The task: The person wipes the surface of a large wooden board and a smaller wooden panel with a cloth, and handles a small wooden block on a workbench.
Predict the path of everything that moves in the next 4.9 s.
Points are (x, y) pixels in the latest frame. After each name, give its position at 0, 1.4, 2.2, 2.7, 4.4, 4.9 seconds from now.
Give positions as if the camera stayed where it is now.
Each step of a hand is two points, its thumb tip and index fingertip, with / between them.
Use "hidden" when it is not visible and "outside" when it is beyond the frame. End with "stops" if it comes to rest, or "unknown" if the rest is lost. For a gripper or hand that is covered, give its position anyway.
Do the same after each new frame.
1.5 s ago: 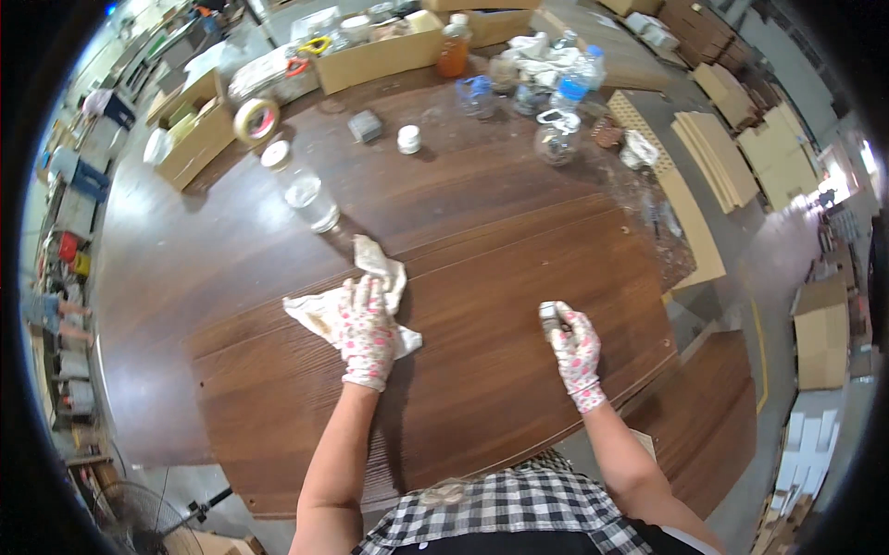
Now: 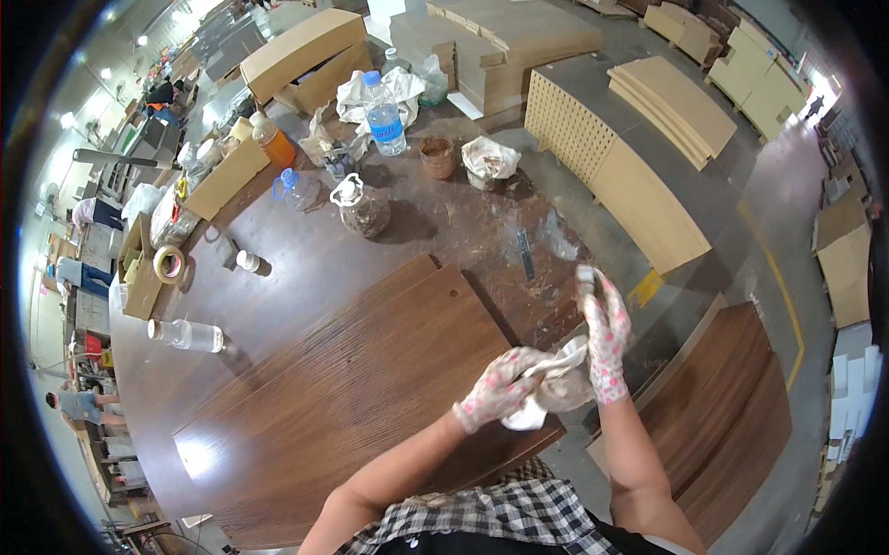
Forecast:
white stained cloth: (553, 384) (373, 414) (329, 464) (589, 411) (306, 416) (601, 351)
large brown wooden board: (368, 416) (368, 416) (362, 408) (364, 417) (344, 405) (355, 406)
left hand: (537, 383)/(548, 364) (277, 467)/(269, 454) (230, 513)/(222, 509) (226, 513)/(220, 511) (228, 518)/(223, 516) (249, 535)/(245, 532)
right hand: (586, 294)/(592, 272) (361, 462)/(363, 451) (337, 492)/(324, 462) (584, 370)/(600, 356) (315, 443)/(294, 423) (576, 299)/(575, 280)

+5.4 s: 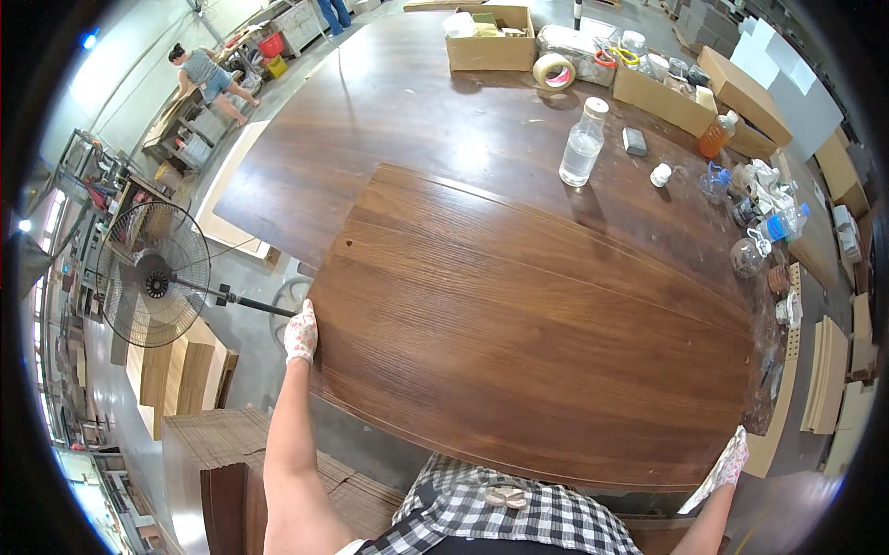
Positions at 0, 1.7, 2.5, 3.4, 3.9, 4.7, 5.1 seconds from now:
white stained cloth: (710, 479) (768, 437) hidden (786, 373) hidden (707, 337) (766, 406)
large brown wooden board: (528, 340) (603, 343) (691, 387) (680, 386) (695, 389) (610, 345) (563, 321)
left hand: (304, 318)/(303, 304) (550, 286)/(529, 253) (581, 278)/(535, 232) (538, 279)/(503, 243) (544, 277)/(511, 247) (694, 424)/(760, 332) (757, 430)/(785, 403)
right hand: (741, 432)/(734, 425) (828, 430)/(825, 423) unknown

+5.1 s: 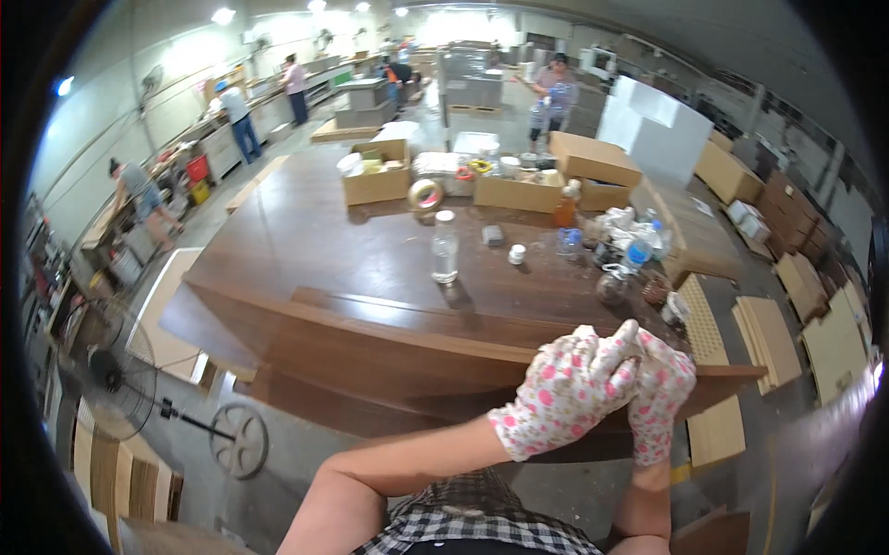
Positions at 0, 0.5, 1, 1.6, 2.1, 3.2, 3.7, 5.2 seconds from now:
white stained cloth: (611, 364) (324, 301) (355, 307) (233, 325) (310, 411) (415, 477) (430, 470) (645, 518)
large brown wooden board: (444, 377) (433, 382) (439, 372) (353, 359) (431, 380) (476, 394) (473, 418) (661, 554)
left hand: (619, 385)/(627, 352) (355, 323)/(351, 304) (365, 319)/(344, 298) (228, 321)/(224, 306) (287, 407)/(277, 367) (364, 451)/(371, 435) (395, 424)/(415, 429) (670, 504)/(665, 508)
right hand: (636, 358)/(635, 336) (646, 352)/(636, 331) (679, 348)/(673, 337) (704, 353)/(694, 341) (668, 358)/(655, 352) unknown

